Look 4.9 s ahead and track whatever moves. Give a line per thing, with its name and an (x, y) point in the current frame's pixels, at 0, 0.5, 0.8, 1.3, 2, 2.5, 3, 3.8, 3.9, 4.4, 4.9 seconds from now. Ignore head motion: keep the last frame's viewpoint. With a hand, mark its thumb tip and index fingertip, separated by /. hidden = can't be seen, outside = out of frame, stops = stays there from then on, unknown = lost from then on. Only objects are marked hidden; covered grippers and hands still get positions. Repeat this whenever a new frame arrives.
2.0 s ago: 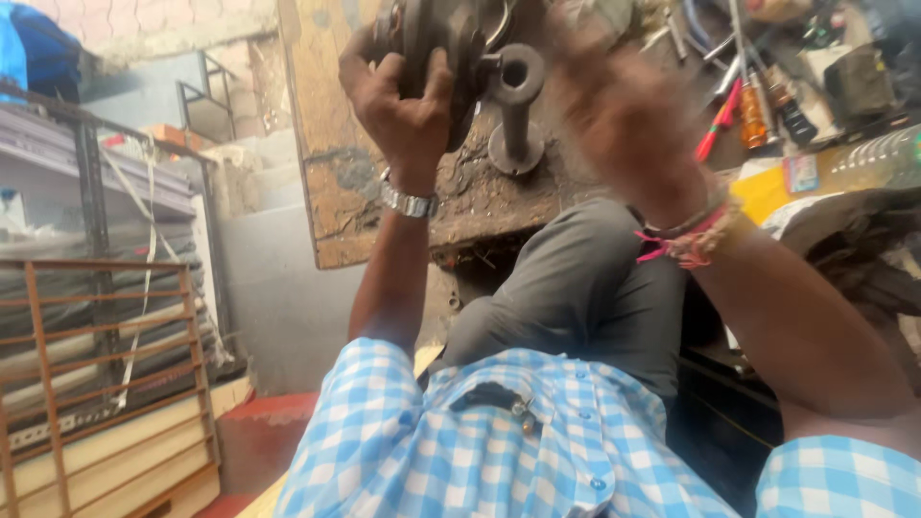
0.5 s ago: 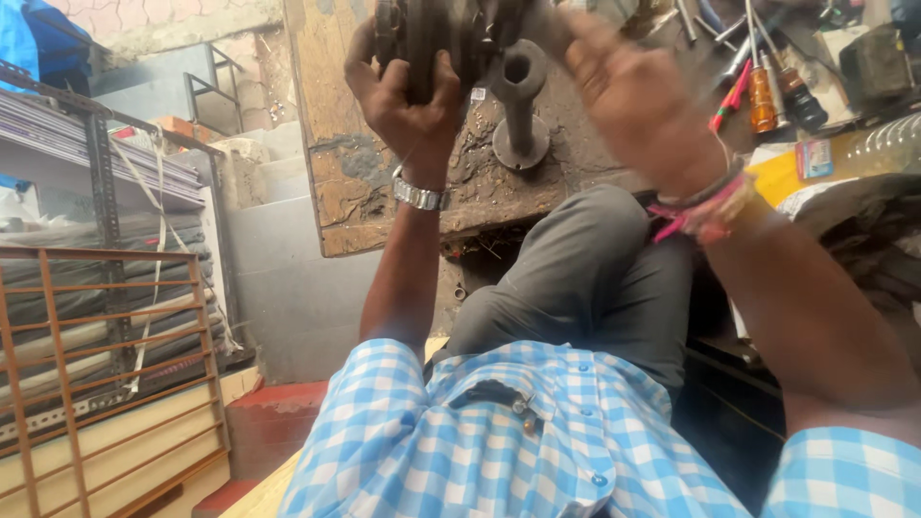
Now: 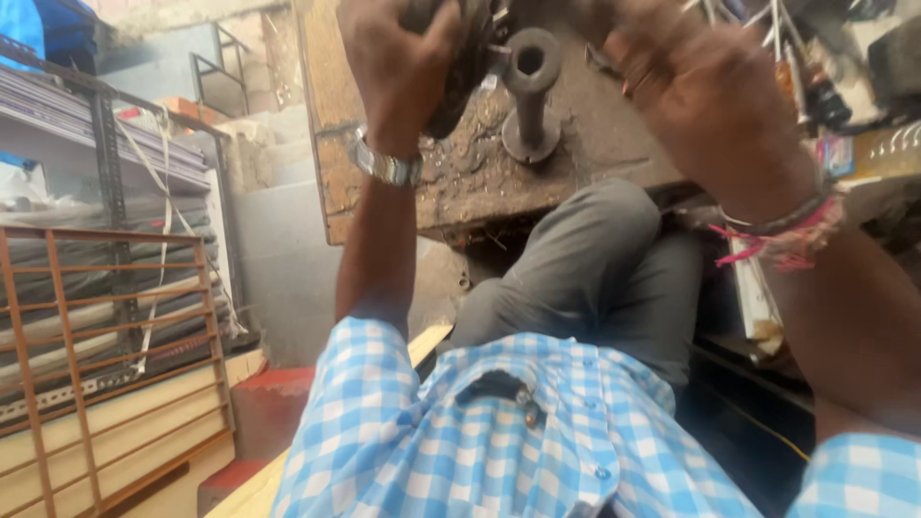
domed metal fan motor cover: (463, 60) (449, 70) (438, 73) (434, 152) (521, 112) (507, 126) (512, 117) (499, 132) (502, 136) (501, 128) (503, 122)
copper-wound stator with shaft: (420, 14) hidden hidden hidden hidden hidden hidden hidden hidden hidden (464, 167)
wooden-handled ball-peen hammer: (583, 17) (595, 28) (658, 67) (731, 133) stops
flanged metal pipe stand: (530, 98) (530, 98) (530, 98) (542, 116) (673, 97) (663, 102) stops
left hand: (444, 8)/(419, 21) outside/(425, 16) (397, 30)/(398, 55) (383, 139)/(392, 141) (468, 99)/(473, 114) (453, 105)/(451, 104) (443, 75)/(456, 84) (446, 149)/(436, 147) (446, 146)/(444, 145) (414, 154)/(440, 142) (419, 152)/(468, 116)
right hand: (621, 63)/(607, 15) (583, 87)/(579, 25) (666, 108)/(676, 77) (534, 154)/(556, 94) (646, 87)/(710, 79) (557, 121)/(572, 116) (572, 103)/(563, 100) (498, 143)/(492, 115) (500, 134)/(496, 116) (514, 109)/(509, 100) (671, 113)/(696, 100)

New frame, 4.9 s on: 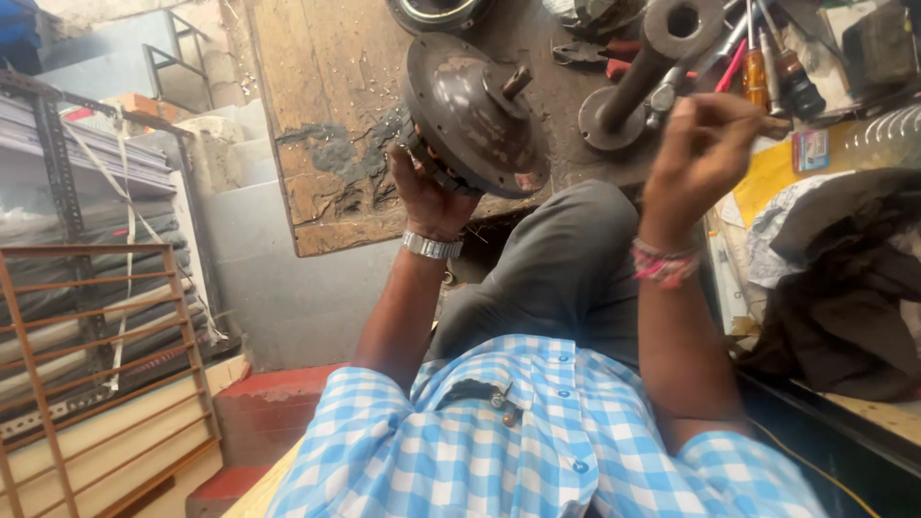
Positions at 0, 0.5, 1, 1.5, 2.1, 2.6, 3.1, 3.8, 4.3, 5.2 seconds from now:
domed metal fan motor cover: (478, 115) (462, 73) (515, 68) (543, 110) (539, 118) (473, 103) (502, 61) (539, 67) (532, 62) (548, 59)
copper-wound stator with shaft: (440, 164) (437, 129) (477, 105) (506, 122) (511, 117) (439, 148) (469, 131) (505, 116) (493, 102) (502, 90)
wooden-handled ball-peen hammer: (712, 114) (712, 114) (687, 120) (846, 23) (716, 82) (746, 70) (746, 27) (642, 14) (715, 6) hidden
flanged metal pipe stand: (642, 78) (586, 70) stops
left hand: (392, 151)/(441, 111) (378, 111)/(451, 70) (426, 75)/(506, 77) (462, 99)/(487, 86) (537, 155)/(484, 81) (405, 135)/(436, 105) (425, 97)/(479, 49) (464, 77)/(501, 55) (494, 97)/(455, 48) (551, 141)/(458, 36)
right hand: (651, 101)/(676, 87) (560, 117)/(586, 72) (689, 134)/(701, 111) (786, 53)/(808, 36) (698, 117)/(733, 38) (710, 120)/(726, 106) (719, 81)/outside (686, 56)/outside (711, 55)/(725, 20) (699, 69)/(710, 36)

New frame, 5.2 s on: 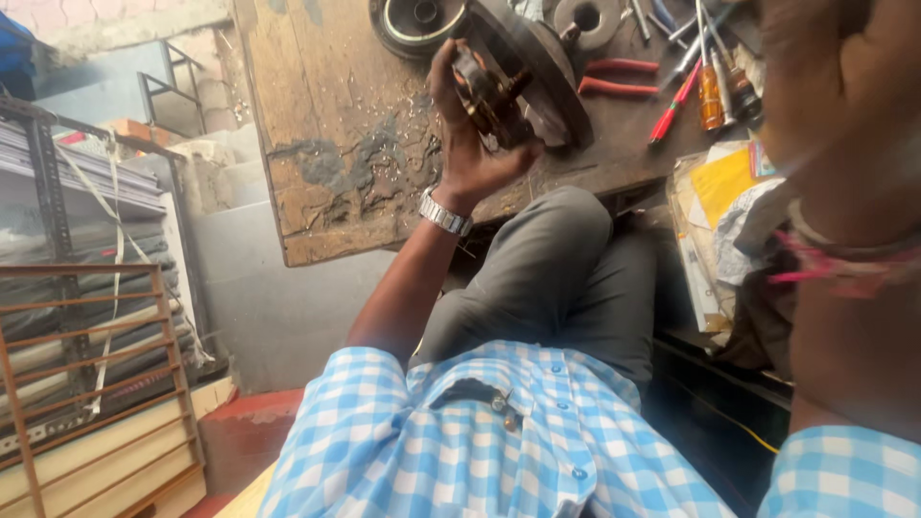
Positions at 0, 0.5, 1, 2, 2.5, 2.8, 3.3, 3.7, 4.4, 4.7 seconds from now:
copper-wound stator with shaft: (489, 98) (500, 112) (505, 124) (486, 101) (485, 102) (482, 98) (487, 102) (491, 93) (505, 116) (515, 119)
left hand: (536, 147)/(447, 48) (544, 159)/(462, 62) (545, 164)/(468, 70) (537, 142)/(445, 46) (535, 138)/(445, 47) (509, 106)/(435, 49) (488, 90)/(452, 50) (518, 114)/(445, 43) (545, 155)/(464, 52) (551, 157)/(489, 63)
right hand: (672, 77)/(681, 47) (660, 73)/(646, 23) (668, 67)/(667, 47) (728, 59)/(732, 47) (692, 67)/(691, 46) (711, 58)/outside (639, 63)/(641, 10) (670, 70)/(680, 33) (686, 66)/(700, 47) (735, 46)/(740, 44)

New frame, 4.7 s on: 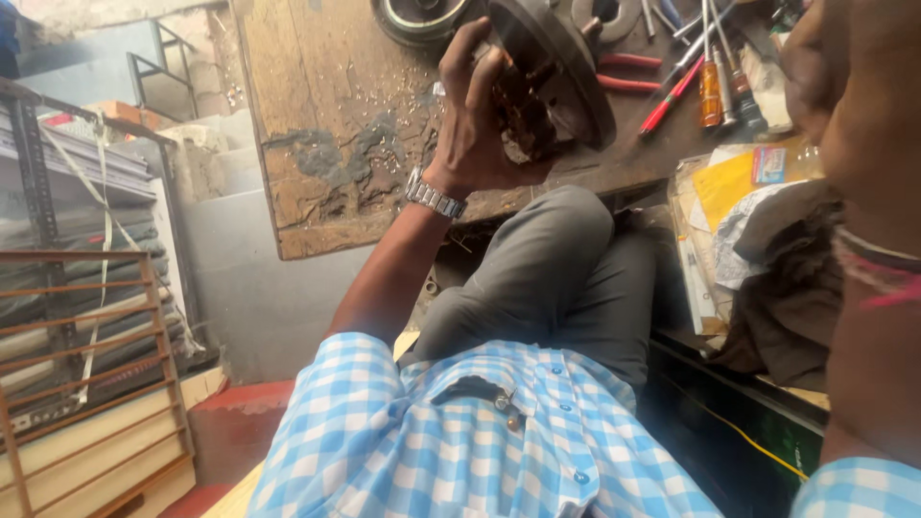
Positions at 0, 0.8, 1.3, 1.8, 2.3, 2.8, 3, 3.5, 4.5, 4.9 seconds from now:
domed metal fan motor cover: (554, 69) (547, 74) (553, 60) (547, 60) (520, 76) (446, 129) (451, 127) (471, 107) (426, 90) (393, 91)
copper-wound stator with shaft: (521, 115) (504, 103) (500, 77) (495, 81) (485, 120) (429, 175) (433, 176) (445, 166) (470, 147) (470, 147)
wooden-handled ball-peen hammer: hidden hidden (630, 35) (664, 73) (696, 108) (684, 158) (683, 166) stops
left hand: (554, 154)/(497, 57) (546, 146)/(467, 41) (527, 99)/(458, 18) (495, 73)/(463, 30) (468, 102)/(456, 59) (382, 145)/(433, 122) (387, 143)/(441, 119) (396, 104)/(439, 87) (384, 46)/(387, 51) unknown
right hand: (747, 47)/(751, 45) (746, 49)/(716, 73) (743, 29)/(716, 63) (784, 59)/(760, 42) (715, 135)/(711, 97) (678, 182)/(694, 153) (587, 142)/(582, 133) (527, 113)/(517, 98) (507, 130)/(545, 82) (513, 137)/(538, 96)

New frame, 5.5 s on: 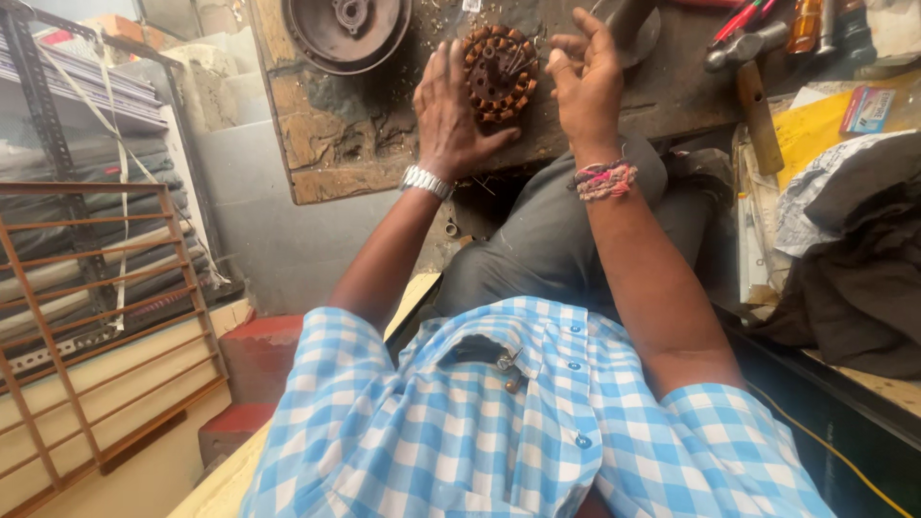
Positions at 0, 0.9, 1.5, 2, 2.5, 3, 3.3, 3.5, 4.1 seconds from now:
copper-wound stator with shaft: (497, 72) outside outside stops
small dark brown rag: (872, 180) (872, 180) (872, 180) (872, 180) (872, 180) (872, 180) outside (751, 81) (515, 31)
left hand: (511, 133)/(450, 42) (535, 20)/outside (406, 86)/(373, 49) (349, 43)/(437, 6) (332, 48)/outside (345, 54)/outside (355, 73)/(433, 24) (377, 82)/(453, 37) (494, 118)/(520, 76)
right hand: (553, 56)/(577, 10) (552, 49)/(577, 3) (565, 50)/(604, 1) (540, 61)/(557, 22) (543, 65)/(564, 22) (786, 148)/(871, 114) outside (702, 87)/(737, 47) (564, 6)/(536, 8)

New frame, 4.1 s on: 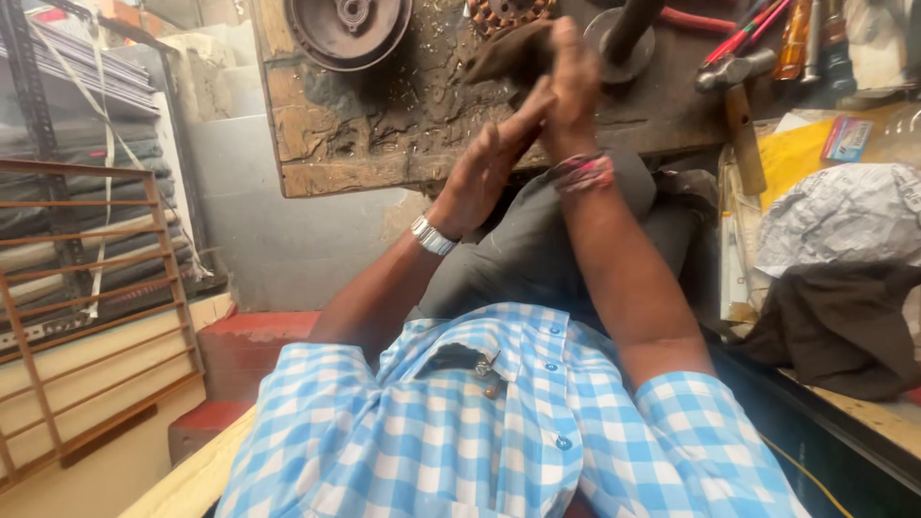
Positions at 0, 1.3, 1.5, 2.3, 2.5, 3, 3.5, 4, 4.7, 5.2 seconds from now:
small dark brown rag: (515, 55) (511, 25) (521, 38) (516, 42) (500, 55) (512, 62) (496, 87) (543, 57) (487, 36) (484, 65)
left hand: (490, 136)/(516, 98) (521, 105)/(506, 56) (499, 43)/outside (448, 72)/outside (505, 116)/(513, 28) (401, 114)/(436, 48) (458, 118)/(503, 101) (355, 94)/(452, 51) (449, 79)/(486, 67) (484, 131)/(463, 92)
right hand: (558, 36)/(533, 36) (544, 42)/(517, 16) (529, 70)/(512, 36) (525, 59)/(525, 25) (550, 44)/(536, 40) (522, 54)/(509, 48) (504, 65)/(485, 57) (603, 38)/(591, 20) (470, 86)/(470, 54) (526, 67)/(482, 64)

